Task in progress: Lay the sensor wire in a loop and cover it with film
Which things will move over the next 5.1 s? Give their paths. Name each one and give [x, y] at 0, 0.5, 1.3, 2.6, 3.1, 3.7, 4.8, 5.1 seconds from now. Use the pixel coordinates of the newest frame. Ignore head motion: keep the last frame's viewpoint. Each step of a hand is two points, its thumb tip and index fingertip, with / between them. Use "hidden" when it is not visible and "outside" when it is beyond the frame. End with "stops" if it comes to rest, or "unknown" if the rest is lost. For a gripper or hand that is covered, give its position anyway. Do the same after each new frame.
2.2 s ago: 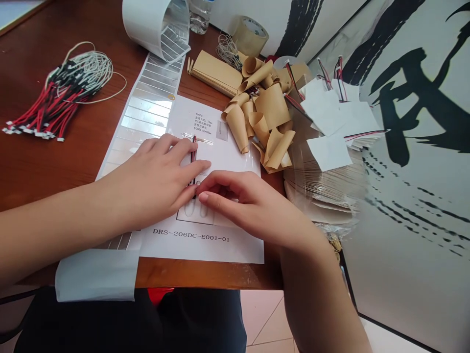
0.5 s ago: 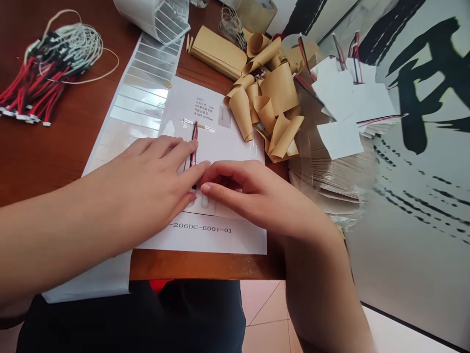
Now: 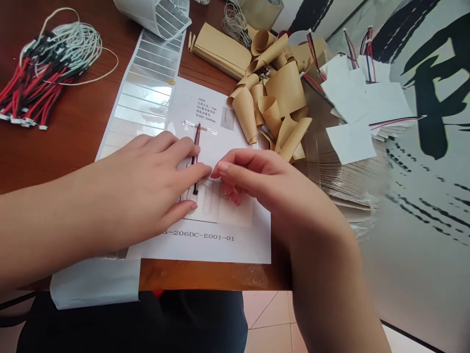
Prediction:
right hand: [209, 167]/[220, 184] [243, 120]/[258, 144] [216, 187]/[220, 190] [229, 158]/[249, 183] [210, 168]/[231, 193] [207, 178]/[222, 195] [194, 191]/[210, 204] [206, 169]/[220, 188]

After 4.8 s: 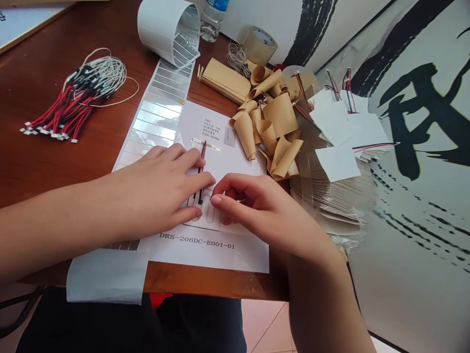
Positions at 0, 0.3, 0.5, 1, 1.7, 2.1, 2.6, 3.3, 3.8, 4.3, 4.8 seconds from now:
right hand: [203, 200]/[216, 212] [215, 182]/[226, 198] [226, 168]/[234, 189] [235, 159]/[240, 176] [239, 181]/[245, 180] [231, 197]/[231, 189] [228, 196]/[227, 193] [230, 196]/[227, 194] [229, 198]/[226, 197] [241, 183]/[237, 184] [243, 187]/[242, 190]

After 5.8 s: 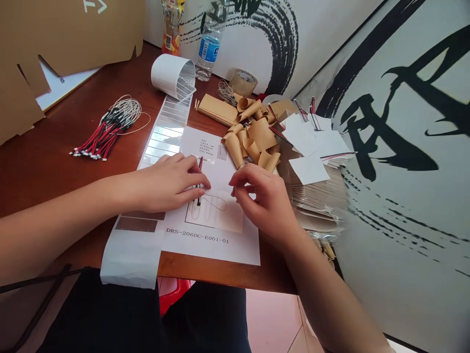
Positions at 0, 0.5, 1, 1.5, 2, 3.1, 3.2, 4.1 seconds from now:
thin white sensor wire with red and black lead: [203, 195] [204, 195] [208, 193] [209, 164] [211, 165] [222, 197] [222, 196] [208, 197]
left hand: [204, 191]/[207, 191] [210, 183]/[208, 188] [212, 176]/[210, 181] [222, 201]/[217, 206] [223, 198]/[210, 201] [218, 194]/[211, 199] [217, 194]/[212, 199] [215, 184]/[210, 185]
right hand: [241, 189]/[233, 191] [243, 189]/[231, 194] [238, 186]/[232, 188] [242, 181]/[232, 185] [242, 182]/[233, 187] [244, 179]/[234, 181] [244, 182]/[235, 183] [223, 201]/[226, 208]

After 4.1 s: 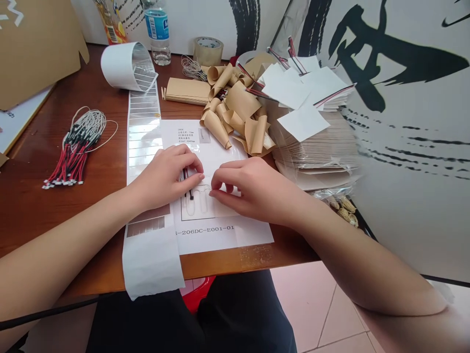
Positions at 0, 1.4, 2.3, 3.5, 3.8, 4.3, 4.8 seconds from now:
left hand: [201, 175]/[198, 177] [197, 177]/[200, 176] [197, 175]/[201, 172] [199, 176]/[201, 174] [201, 178]/[201, 176] [201, 188]/[200, 180] [199, 188]/[201, 181]
right hand: [213, 190]/[218, 196] [221, 184]/[222, 197] [216, 188]/[220, 199] [217, 192]/[221, 205] [219, 192]/[219, 204] [218, 190]/[216, 202] [210, 197]/[211, 212]

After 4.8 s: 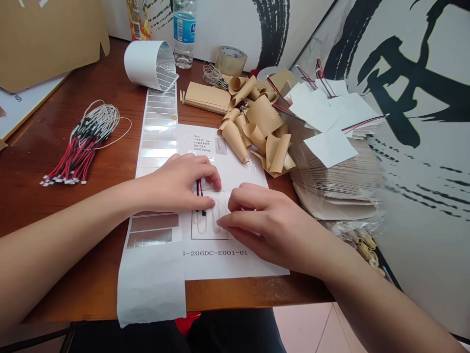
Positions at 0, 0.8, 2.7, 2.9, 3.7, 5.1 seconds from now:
left hand: [214, 203]/[215, 194] [215, 205]/[216, 194] [214, 207]/[214, 195] [215, 207]/[215, 194] [218, 208]/[215, 196] [223, 226]/[218, 195]
right hand: [230, 217]/[227, 233] [226, 226]/[227, 241] [222, 233]/[225, 245] unknown

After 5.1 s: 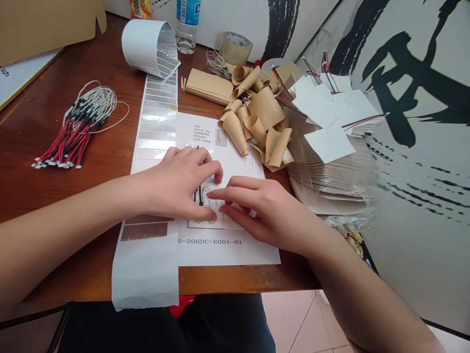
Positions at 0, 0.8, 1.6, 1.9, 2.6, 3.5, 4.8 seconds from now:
right hand: [227, 206]/[210, 204] [225, 204]/[217, 212] [224, 199]/[221, 206] [222, 198]/[218, 204] [220, 198]/[226, 203] [224, 202]/[228, 208] [219, 202]/[230, 203]

